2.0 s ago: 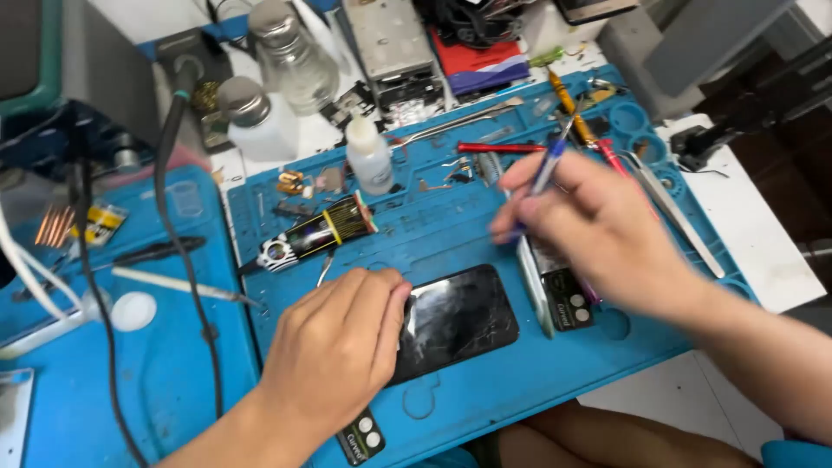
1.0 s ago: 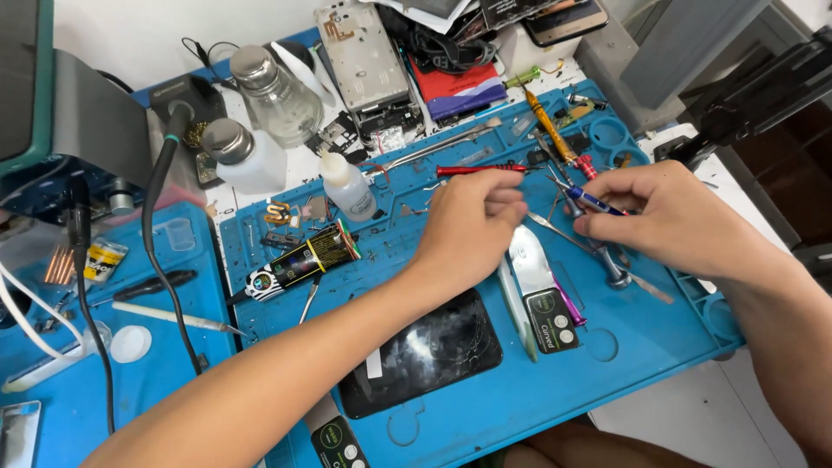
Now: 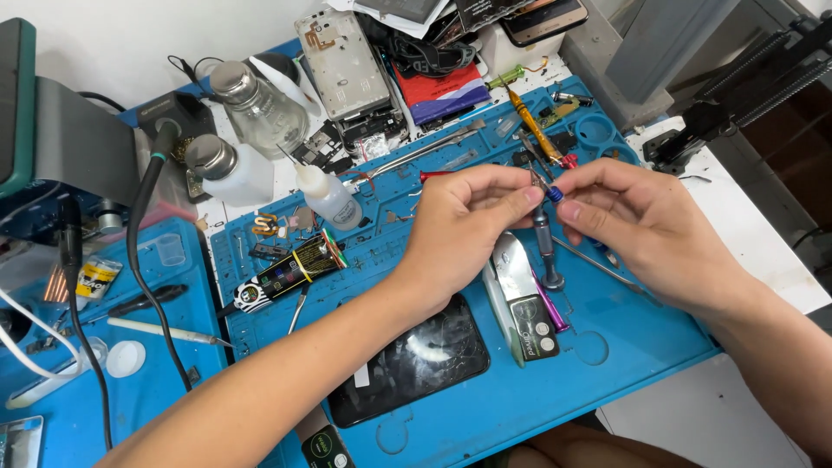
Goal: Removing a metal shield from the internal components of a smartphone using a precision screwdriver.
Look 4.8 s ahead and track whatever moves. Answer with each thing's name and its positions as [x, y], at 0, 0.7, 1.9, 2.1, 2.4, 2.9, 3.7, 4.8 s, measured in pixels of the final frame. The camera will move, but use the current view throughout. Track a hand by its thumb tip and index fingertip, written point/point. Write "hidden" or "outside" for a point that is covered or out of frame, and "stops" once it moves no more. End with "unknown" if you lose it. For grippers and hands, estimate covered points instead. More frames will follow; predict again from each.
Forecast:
blue precision screwdriver: [572, 213] [559, 228] [563, 215] hidden hidden hidden [572, 222] [588, 232]
gray precision screwdriver: [543, 239] [546, 248] [552, 228] [553, 229] [561, 233] [561, 239] [547, 241] [539, 221]
left hand: [541, 196]/[542, 183] [543, 200]/[542, 213] [540, 190]/[553, 179] [545, 191]/[553, 181] [556, 192]/[564, 189] [551, 198]/[556, 200] [545, 179]/[547, 199] [522, 186]/[524, 184]
right hand: [565, 211]/[550, 194] [552, 221]/[552, 193] [559, 185]/[555, 172] [560, 181]/[559, 176] [561, 181]/[566, 181] [567, 180]/[571, 183] [551, 197]/[554, 174] [550, 197]/[536, 188]

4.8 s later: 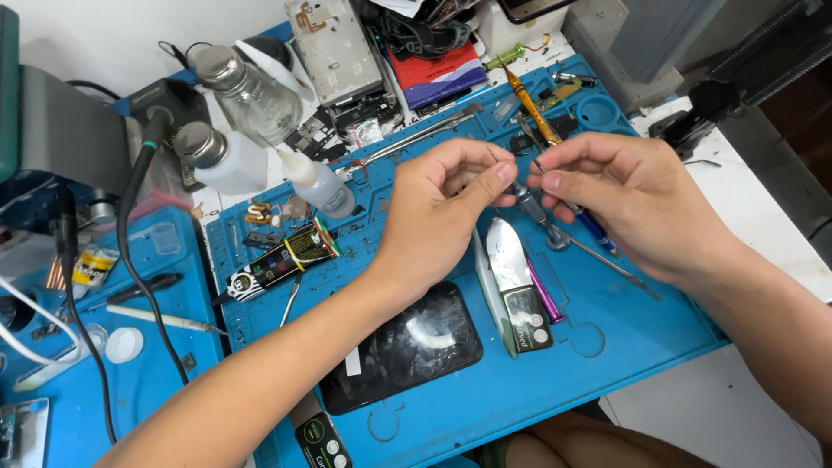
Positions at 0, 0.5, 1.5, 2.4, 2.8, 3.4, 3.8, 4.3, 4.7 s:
blue precision screwdriver: [585, 218] [581, 223] [588, 218] [578, 231] [568, 200] [545, 222] [558, 230] [557, 230] [513, 261]
gray precision screwdriver: [530, 207] [500, 201] [514, 244] [507, 261] [464, 244] [414, 222] [415, 214] [410, 217] [418, 214]
left hand: [513, 170]/[516, 168] [488, 191]/[485, 183] [470, 250]/[470, 238] [485, 295]/[507, 234] [410, 263]/[446, 232] [372, 245]/[381, 249] [356, 260]/[390, 211] [368, 246]/[390, 203] [378, 261]/[387, 226]
right hand: [545, 182]/[532, 172] [545, 196]/[522, 177] [535, 271]/[527, 252] [531, 285]/[521, 265] [554, 220]/[511, 191] [526, 236]/[507, 215] [509, 238]/[500, 229] [513, 236]/[505, 222] [491, 275]/[463, 247]

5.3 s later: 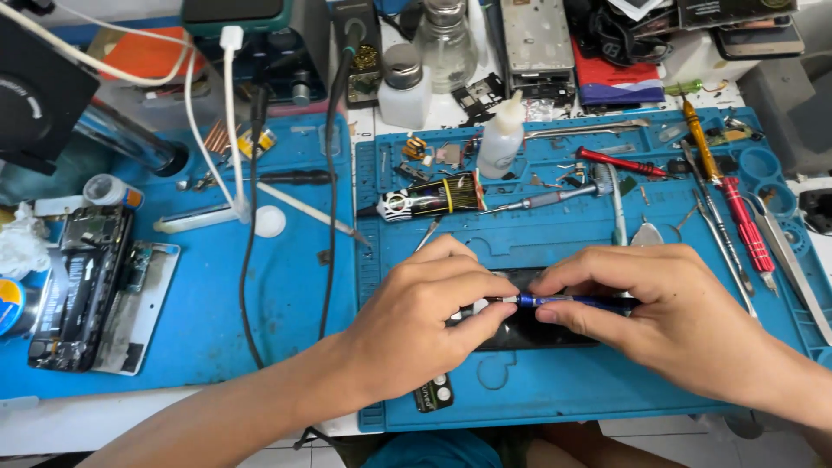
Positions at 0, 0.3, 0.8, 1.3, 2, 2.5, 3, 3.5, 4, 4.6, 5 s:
blue precision screwdriver: [567, 302] [555, 298] [568, 285] [638, 211] [669, 205] [695, 194] [631, 269] [571, 270] [567, 267] [545, 283] [549, 283]
black smartphone with cracked screen: [533, 312] [533, 312] [533, 312] [526, 311] [531, 308] [524, 306] [526, 296] stops
left hand: [514, 307]/[518, 291] [476, 302]/[475, 284] [472, 294]/[470, 288] [490, 377]/[499, 287] [485, 352]/[488, 279] [488, 279]/[489, 277] [476, 249]/[489, 247] [471, 246]/[484, 246] stops
right hand: [544, 317]/[531, 297] [534, 316]/[530, 305] [556, 311]/[546, 285] [640, 225]/[638, 177] [673, 219]/[673, 168] [704, 202]/[707, 148] [623, 299]/[694, 238] [566, 296]/[596, 245] [567, 290]/[598, 237] [550, 306]/[563, 266] [557, 297]/[560, 271]

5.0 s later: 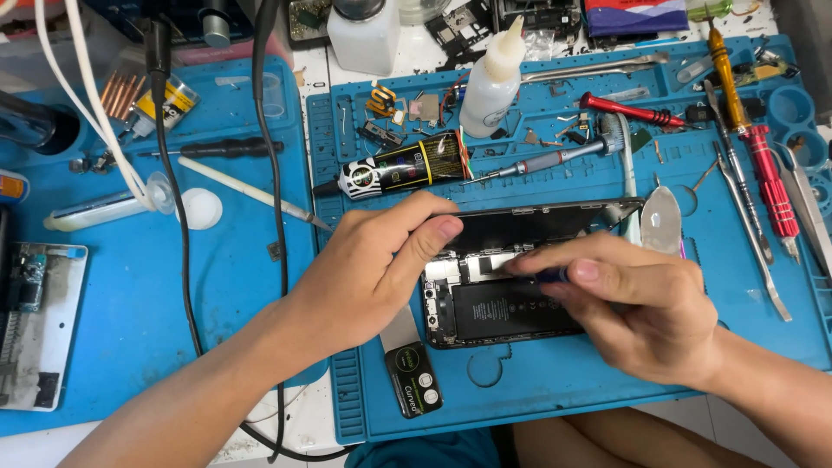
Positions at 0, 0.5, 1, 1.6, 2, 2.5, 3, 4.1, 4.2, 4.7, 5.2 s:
blue precision screwdriver: [550, 276] [544, 276] [534, 276] [544, 276] [548, 271] [548, 272] [542, 276] [562, 238] [559, 239] [553, 255] [569, 242]
left hand: [451, 227]/[463, 232] [455, 235]/[471, 205] [455, 251]/[493, 190] [421, 255]/[477, 248] [431, 250]/[487, 236] [426, 256]/[492, 231] [455, 253]/[494, 217] [484, 303]/[479, 282] [483, 297]/[477, 285] [472, 286]/[470, 281] [467, 272]/[465, 269]
right hand: [557, 286]/[568, 268] [536, 313]/[570, 271] [532, 286]/[559, 273] [539, 296]/[574, 265] [542, 285]/[578, 258] [543, 285]/[580, 262] [552, 288]/[574, 268] [551, 272]/[627, 197] [547, 273]/[624, 198] [549, 278]/[593, 232] [561, 265]/[610, 222]

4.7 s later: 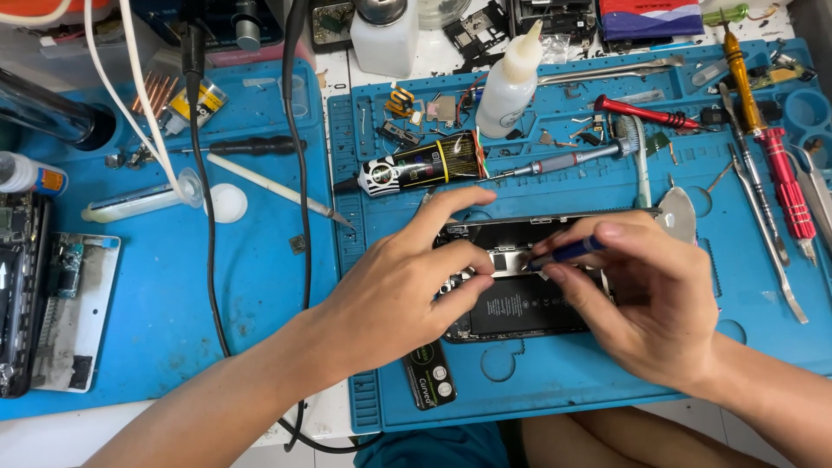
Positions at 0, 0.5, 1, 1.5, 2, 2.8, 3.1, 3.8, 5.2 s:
blue precision screwdriver: [567, 251] [582, 239] [572, 245] [562, 252] [565, 245] [573, 247] [562, 255] [490, 237] [572, 237]
left hand: [486, 281]/[484, 276] [482, 267]/[480, 265] [482, 266]/[480, 265] [482, 267]/[480, 262] [482, 270]/[480, 263] [481, 270]/[480, 263] [479, 267]/[477, 263] stops
right hand: [562, 275]/[607, 228] [574, 262]/[623, 219] [556, 266]/[611, 230] [544, 281]/[595, 234] [549, 268]/[604, 231] [550, 260]/[607, 238] [547, 271]/[593, 249] [554, 248]/[562, 235] [559, 266]/[613, 220]

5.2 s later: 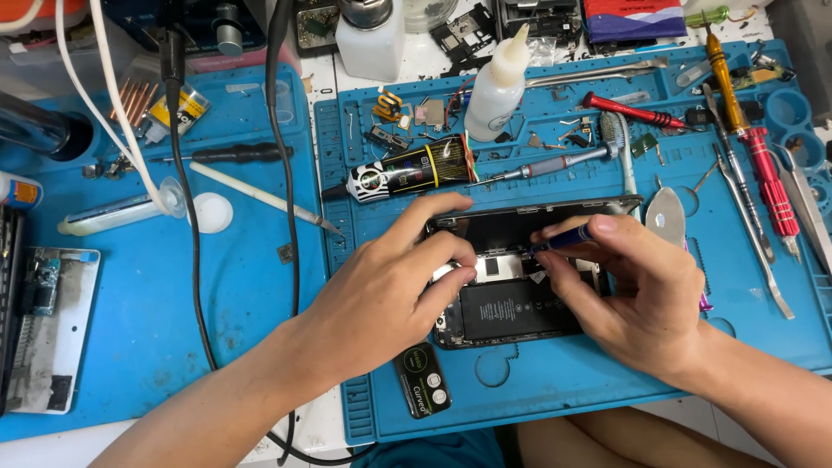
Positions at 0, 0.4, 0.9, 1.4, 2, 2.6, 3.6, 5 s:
blue precision screwdriver: [562, 239] [560, 242] [551, 251] [545, 250] [547, 252] [552, 250] [547, 258] [555, 251]
right hand: [550, 267]/[602, 222] [546, 263]/[602, 227] [543, 270]/[583, 240] [544, 257]/[576, 244] [565, 268]/[576, 245] [545, 269]/[588, 250] [580, 270]/[579, 260] [566, 266]/[587, 249]

